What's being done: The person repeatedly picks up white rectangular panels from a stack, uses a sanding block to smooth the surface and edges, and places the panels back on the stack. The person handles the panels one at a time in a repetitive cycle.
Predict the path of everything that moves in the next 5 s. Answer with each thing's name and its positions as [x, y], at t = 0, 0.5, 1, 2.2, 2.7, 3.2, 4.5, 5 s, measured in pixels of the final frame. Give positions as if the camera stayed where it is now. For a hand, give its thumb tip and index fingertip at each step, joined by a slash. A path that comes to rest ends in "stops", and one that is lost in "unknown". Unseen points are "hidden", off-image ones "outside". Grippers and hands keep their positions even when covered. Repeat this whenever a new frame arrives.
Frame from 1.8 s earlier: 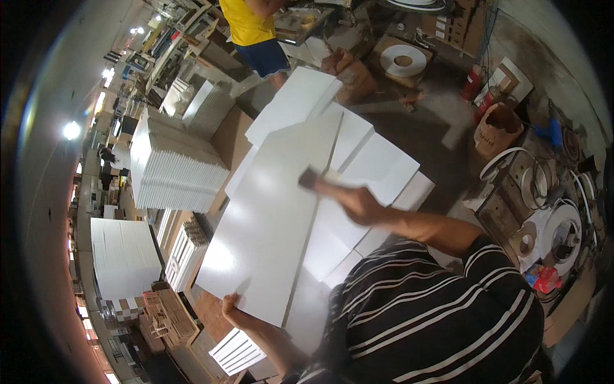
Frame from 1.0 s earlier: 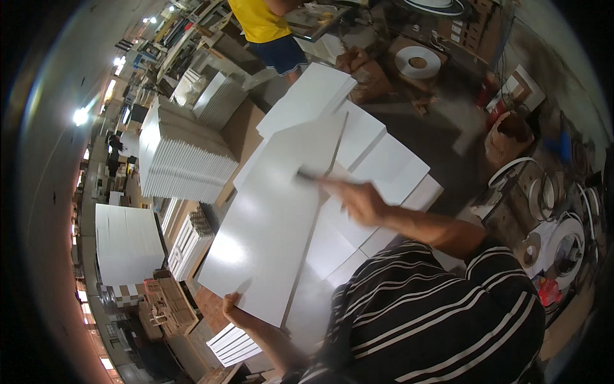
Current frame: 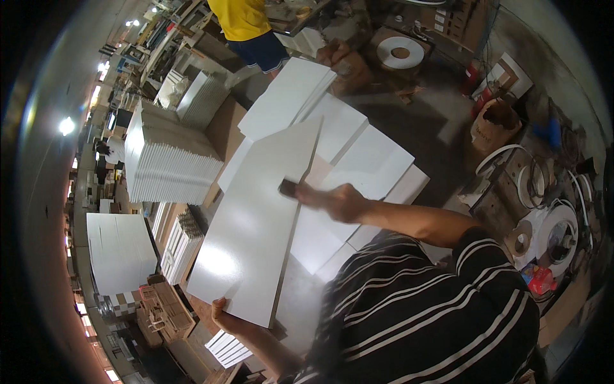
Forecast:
white notched panel: [254, 221] [259, 228] [307, 243] [322, 222] [292, 239] [292, 245] stops
dark sanding block: [290, 189] [321, 150] [362, 192] [394, 190] [403, 174] [291, 160] [245, 208] [295, 156]
left hand: [219, 299]/[219, 284] [231, 296]/[230, 275] [284, 262]/[286, 258] [308, 238]/[312, 235] [251, 249]/[251, 250] [246, 293]/[251, 290] [259, 307]/[258, 296] [263, 304]/[261, 295]
right hand: [320, 191]/[303, 181] [341, 169]/[325, 154] [373, 193]/[365, 188] [403, 194]/[396, 189] [409, 180]/[406, 175] [316, 174]/[303, 158] [286, 212]/[268, 197] [310, 176]/[300, 168]

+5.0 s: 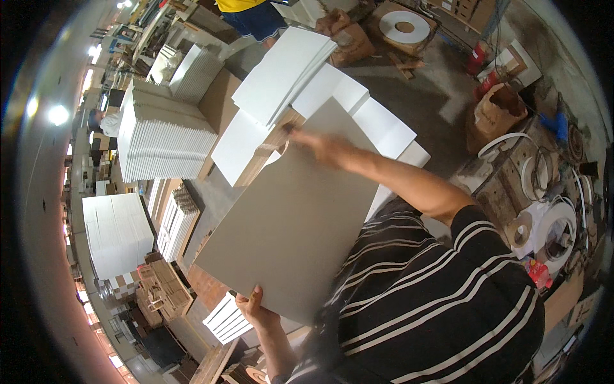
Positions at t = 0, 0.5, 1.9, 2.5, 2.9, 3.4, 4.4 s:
white notched panel: [291, 223] [292, 223] [293, 224] [311, 181] [298, 185] [312, 184] [329, 244]
dark sanding block: [290, 130] [283, 146] [328, 158] [376, 172] [397, 151] [408, 106] [482, 79]
left hand: [256, 288]/[254, 278] [272, 282]/[271, 277] [276, 230]/[272, 223] [296, 194]/[293, 189] [286, 203]/[282, 196] [254, 263]/[247, 245] [214, 291]/[237, 286]
right hand: [306, 151]/[295, 143] [316, 148]/[293, 144] [338, 154]/[329, 154] [382, 171]/[383, 171] [407, 151]/[406, 154] [409, 106]/[407, 105] [490, 95]/[489, 81]

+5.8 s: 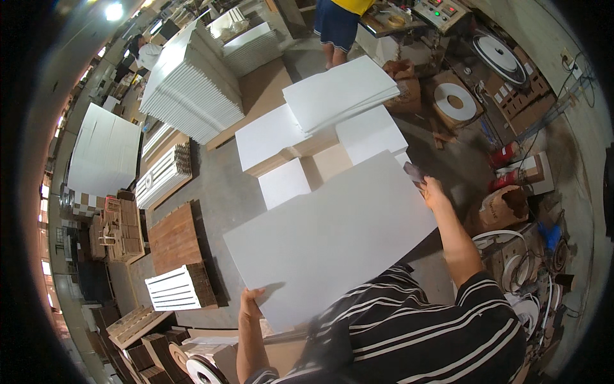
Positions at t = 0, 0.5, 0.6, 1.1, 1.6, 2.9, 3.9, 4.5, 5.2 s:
white notched panel: [331, 240] [286, 195] [274, 166] [288, 79] [299, 70] [411, 103] stops
white notched panel: [367, 198] [367, 198] [367, 198] [367, 198] [367, 198] [368, 202] [325, 199] [336, 207] [374, 230]
dark sanding block: [413, 173] [443, 185] [447, 205] [438, 258] [441, 269] [438, 283] [427, 270] [418, 244] [404, 241]
left hand: [260, 291]/[267, 279] [260, 243]/[265, 237] [258, 214]/[263, 212] [293, 125]/[293, 125] [293, 112]/[288, 109] [362, 256]/[349, 257] [314, 235]/[311, 242] [331, 224]/[325, 226] [289, 235]/[295, 227]
right hand: [425, 176]/[419, 177] [453, 195]/[449, 193] [456, 215]/[451, 213] [445, 265]/[443, 266] [448, 277]/[446, 277] [446, 285]/[441, 287] [436, 274]/[433, 277] [427, 248]/[422, 250] [409, 248]/[410, 238]

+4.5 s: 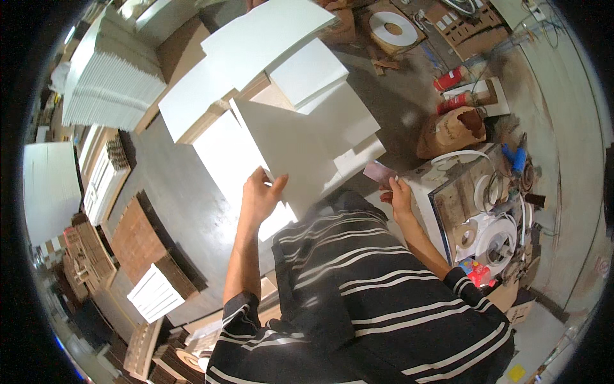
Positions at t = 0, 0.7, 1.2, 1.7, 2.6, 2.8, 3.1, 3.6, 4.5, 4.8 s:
white notched panel: [286, 154] [345, 172] [330, 147] [319, 138] [289, 130] [286, 132] [288, 135] [295, 145] [298, 132] [305, 136]
dark sanding block: [380, 174] [365, 173] [339, 116] [318, 123] [306, 102] [292, 119] [281, 153] [318, 115] [313, 99] [316, 92]
left hand: [281, 173]/[275, 177] [238, 199]/[242, 188] [193, 246]/[195, 214] [182, 260]/[185, 222] [168, 249]/[174, 222] [167, 249]/[174, 219] [169, 252]/[174, 221] [176, 253]/[177, 225] [174, 245]/[181, 224] [184, 240]/[186, 209]
right hand: [392, 177]/[386, 179] [372, 180]/[370, 169] [350, 144]/[348, 120] [348, 150]/[339, 127] [336, 131]/[323, 109] [320, 146]/[302, 128] [320, 155]/[301, 143] [332, 139]/[314, 125] [336, 128]/[327, 109] [338, 118]/[327, 96]

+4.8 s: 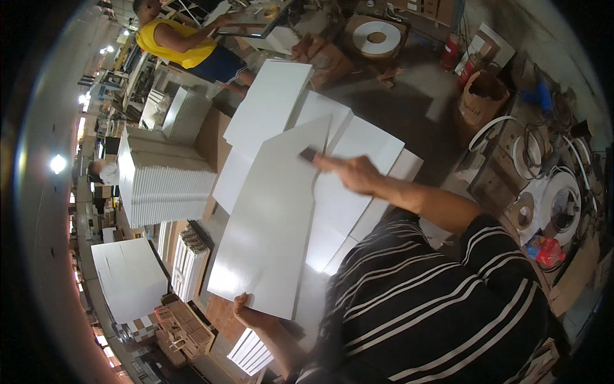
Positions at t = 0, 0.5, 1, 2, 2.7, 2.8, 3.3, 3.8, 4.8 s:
white notched panel: [269, 219] [277, 218] [282, 230] [323, 242] [329, 229] [332, 230] [328, 243] [287, 247] [295, 246]
dark sanding block: [310, 155] [352, 154] [396, 185] [403, 182] [387, 181] [386, 180] [346, 179] [334, 178] [245, 193]
left hand: [243, 297]/[243, 276] [250, 288]/[249, 269] [253, 251]/[251, 246] [302, 231]/[302, 234] [291, 248]/[286, 250] [298, 253]/[302, 247] [291, 269]/[295, 258] [256, 313]/[252, 295] [262, 319]/[260, 301]
right hand: [340, 166]/[320, 154] [365, 158]/[353, 151] [404, 190]/[401, 185] [411, 185]/[410, 183] [393, 185]/[390, 182] [390, 184]/[387, 181] [353, 179]/[348, 164] [341, 179]/[332, 162] [272, 191]/[253, 187]

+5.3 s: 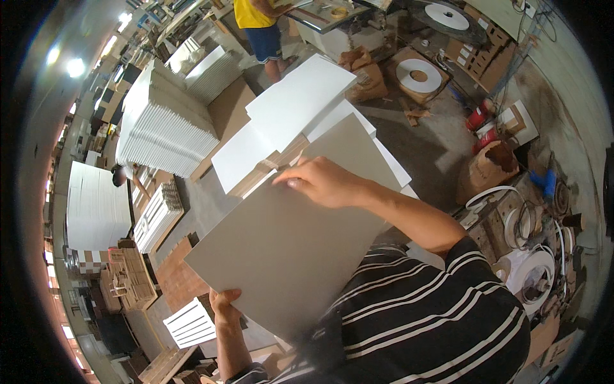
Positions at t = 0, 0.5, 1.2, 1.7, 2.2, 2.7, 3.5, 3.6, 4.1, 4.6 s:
white notched panel: [296, 232] [298, 233] [296, 231] [296, 231] [295, 229] [306, 214] [323, 213] [324, 226] [327, 244] [335, 243]
dark sanding block: [291, 181] [296, 159] [289, 164] [318, 135] [315, 138] [408, 125] [481, 127] [469, 110] [493, 133] [481, 136]
left hand: [235, 292]/[238, 272] [237, 293]/[240, 281] [236, 294]/[238, 283] [233, 291]/[235, 275] [233, 290]/[233, 278] [220, 281]/[217, 263] [202, 285]/[209, 270] [197, 295]/[211, 274] [180, 282]/[198, 269] [181, 274]/[202, 265]
right hand: [298, 175]/[284, 166] [303, 159]/[295, 146] [300, 168]/[288, 156] [327, 147]/[316, 139] [332, 149]/[324, 144] [410, 133]/[410, 126] [479, 128]/[474, 120] [483, 136]/[476, 128] [483, 153]/[483, 145] [479, 153]/[474, 152]

